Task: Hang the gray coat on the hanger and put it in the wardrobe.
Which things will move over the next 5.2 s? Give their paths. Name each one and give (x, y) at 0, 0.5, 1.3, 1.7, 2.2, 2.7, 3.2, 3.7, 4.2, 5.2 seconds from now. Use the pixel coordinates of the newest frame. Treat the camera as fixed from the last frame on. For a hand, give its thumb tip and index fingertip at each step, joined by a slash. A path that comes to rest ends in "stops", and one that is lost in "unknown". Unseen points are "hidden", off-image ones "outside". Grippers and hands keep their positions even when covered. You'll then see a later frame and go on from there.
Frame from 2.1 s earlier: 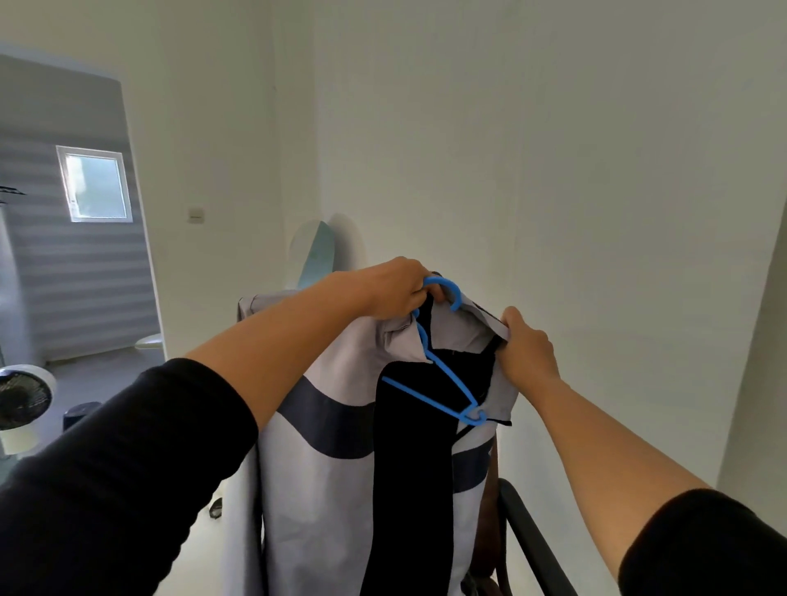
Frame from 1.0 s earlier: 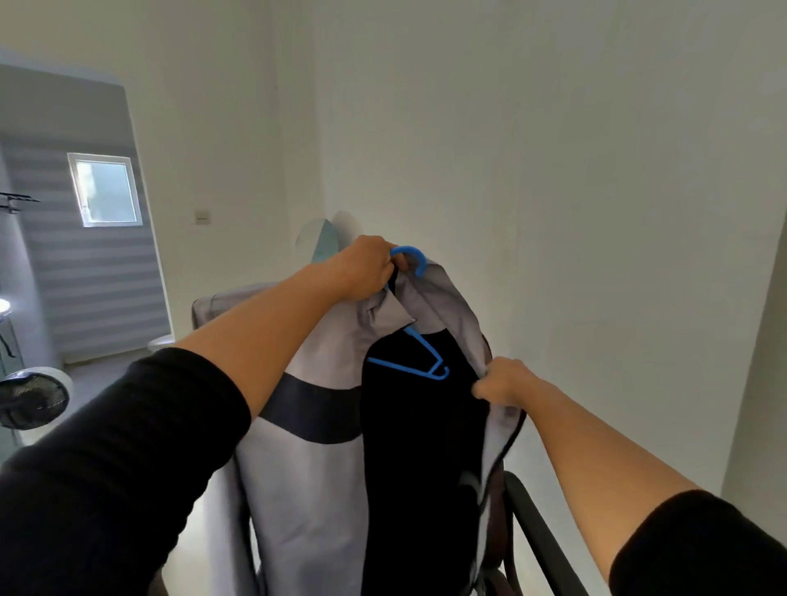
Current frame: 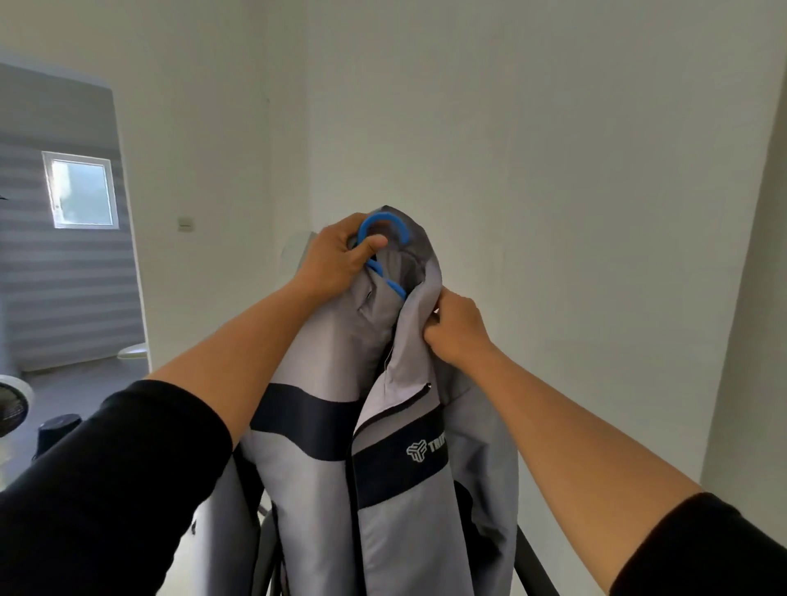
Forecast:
gray coat with dark stripe: (366, 442) (399, 440) (394, 433) (397, 441) (527, 503) outside hidden hidden outside hidden
blue plastic hanger: (378, 269) (403, 287) (391, 267) (404, 267) (635, 299) outside hidden hidden hidden hidden
left hand: (384, 236)/(381, 218) (338, 274)/(322, 279) (376, 244)/(363, 262) (391, 246)/(376, 262) (531, 268)/(508, 276) outside outside outside unknown
right hand: (427, 307)/(424, 294) (462, 292)/(456, 289) (474, 284)/(482, 279) (455, 269)/(461, 249) (635, 227)/(667, 213) outside unknown

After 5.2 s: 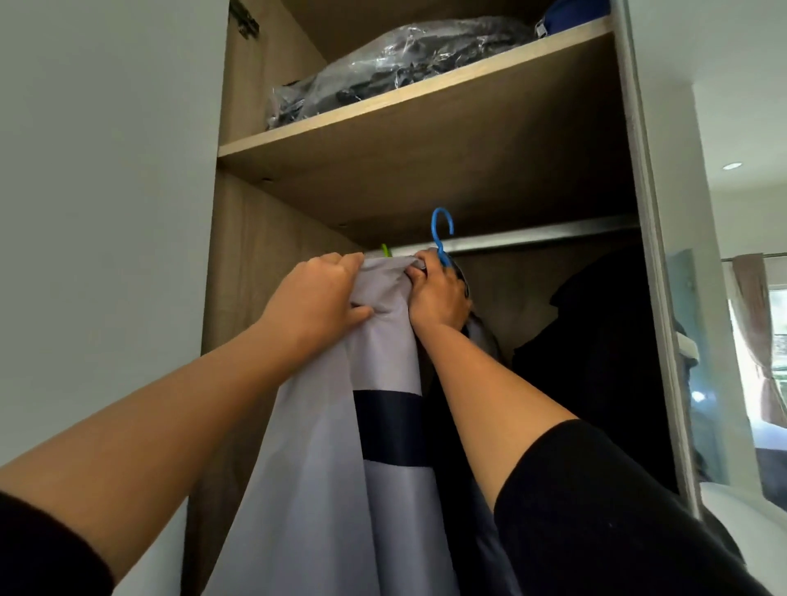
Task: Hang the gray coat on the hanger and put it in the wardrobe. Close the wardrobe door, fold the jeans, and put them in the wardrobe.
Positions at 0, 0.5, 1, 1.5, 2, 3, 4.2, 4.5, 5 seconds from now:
gray coat with dark stripe: (381, 449) (384, 466) (356, 576) hidden hidden hidden hidden hidden hidden
blue plastic hanger: (444, 258) (436, 289) (429, 269) (429, 269) hidden hidden hidden hidden hidden
white wardrobe door: (98, 295) (98, 295) (98, 295) (98, 295) (98, 295) outside outside outside outside
left hand: (376, 301)/(365, 246) (382, 348)/(368, 289) (324, 441)/(328, 355) outside/(14, 416) unknown
right hand: (417, 267)/(418, 260) (414, 301)/(418, 284) (408, 354)/(413, 331) (241, 457)/(269, 391) unknown

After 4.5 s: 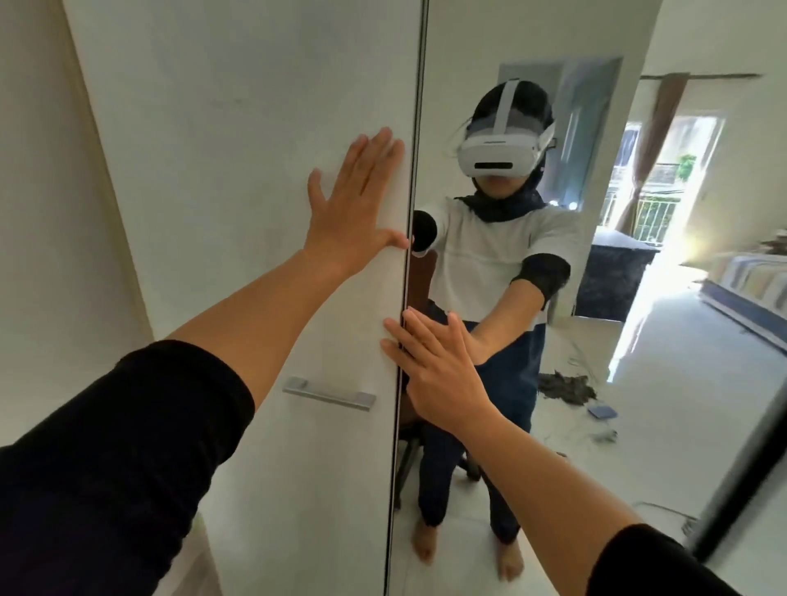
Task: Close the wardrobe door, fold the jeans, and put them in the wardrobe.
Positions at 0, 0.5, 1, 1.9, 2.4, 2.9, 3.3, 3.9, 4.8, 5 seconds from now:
white wardrobe door: (760, 541) (760, 541) (760, 541) outside hidden hidden hidden hidden hidden hidden
left hand: (409, 242)/(391, 140) (605, 252)/(633, 139) outside outside unknown
right hand: (409, 372)/(390, 337) (605, 435)/(577, 386) outside outside outside unknown

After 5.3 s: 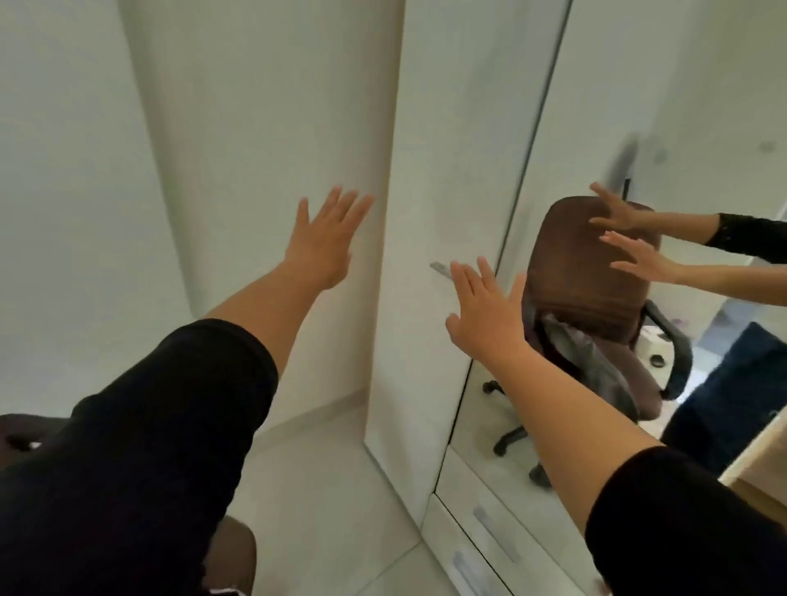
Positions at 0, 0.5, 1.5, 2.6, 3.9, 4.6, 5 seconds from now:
gray jeans: hidden outside outside outside (192, 372) (191, 382) (212, 368)
left hand: (349, 246)/(367, 189) outside outside outside (78, 299)/(29, 249) outside (43, 240)/outside
right hand: (452, 307)/(457, 258) (224, 373)/(216, 319) (39, 529)/(23, 498) (55, 513)/(8, 512) (153, 272)/(150, 236) (211, 258)/(242, 257) (240, 252)/(242, 253)

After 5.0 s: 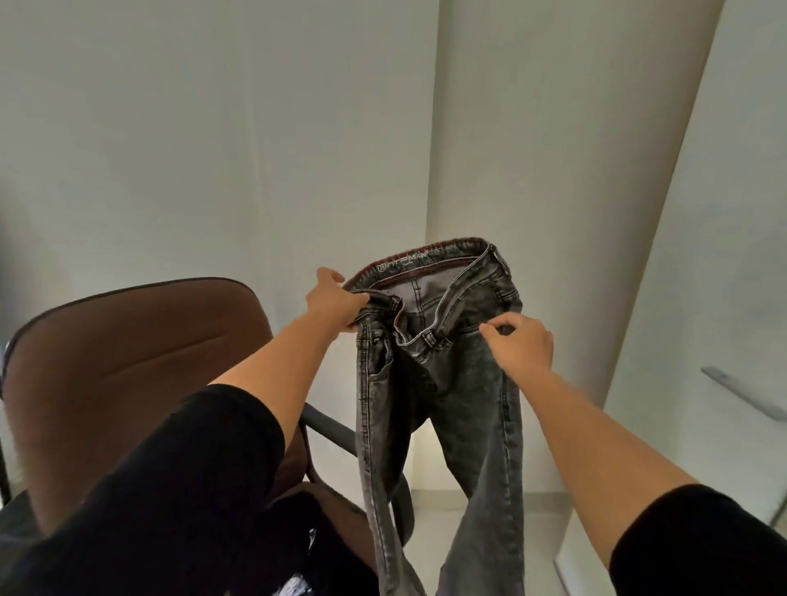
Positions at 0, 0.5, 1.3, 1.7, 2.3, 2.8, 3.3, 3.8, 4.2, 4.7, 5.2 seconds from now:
gray jeans: (440, 418) (438, 436) (448, 440) (454, 437) (449, 448) (450, 439) (493, 420) (466, 399) (466, 408) (431, 405) (429, 408)
left hand: (364, 297)/(344, 280) (398, 300)/(425, 310) (395, 320)/(413, 317) (426, 294)/(443, 289) (410, 299)/(428, 256) (392, 285)/(362, 240) (399, 311)/(366, 264) (395, 222)/(367, 199) (416, 335)/(373, 274) (377, 242)/(386, 223) (355, 244)/(330, 209)
right hand: (483, 323)/(484, 323) (460, 353)/(439, 314) (483, 327)/(473, 309) (447, 326)/(473, 281) (443, 320)/(525, 247) (461, 265)/(491, 202) (452, 247)/(485, 193) (455, 312)/(486, 238) (441, 263)/(474, 208) (460, 302)/(473, 278) (433, 318)/(459, 264)

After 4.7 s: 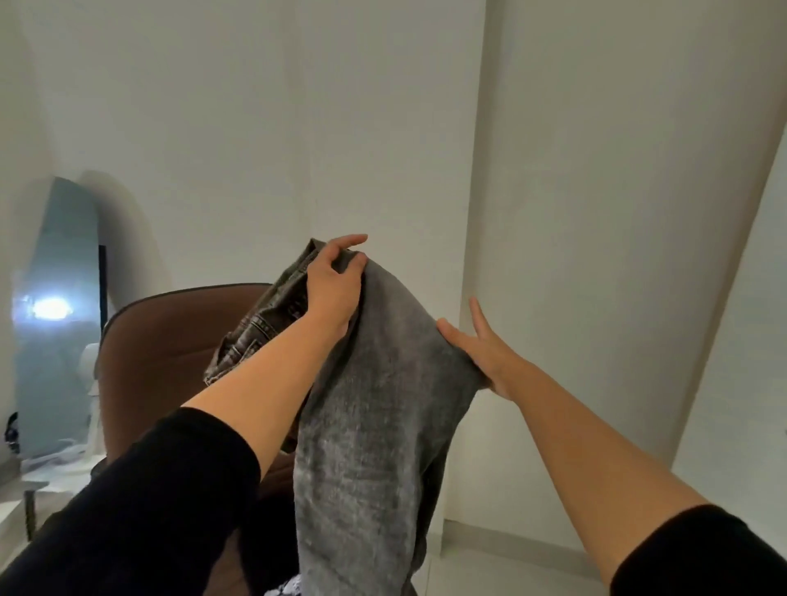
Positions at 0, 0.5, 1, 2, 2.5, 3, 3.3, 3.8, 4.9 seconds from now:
gray jeans: (369, 412) (368, 414) (397, 460) (369, 446) (377, 464) (363, 457) (337, 457) (304, 570) (323, 520)
left hand: (360, 253)/(368, 235) (340, 254)/(323, 222) (309, 338)/(297, 356) (310, 274)/(285, 248) (337, 341)/(307, 316) (325, 320)/(328, 305) (315, 339)/(318, 316) (269, 424)/(263, 359) (287, 447)/(287, 428)
right hand: (434, 316)/(469, 294) (413, 331)/(447, 278) (408, 317)/(434, 273) (396, 353)/(391, 314) (392, 324)/(387, 304) (400, 348)/(410, 301) (389, 374)/(377, 346) (354, 396)/(344, 372) (344, 438)/(343, 419)

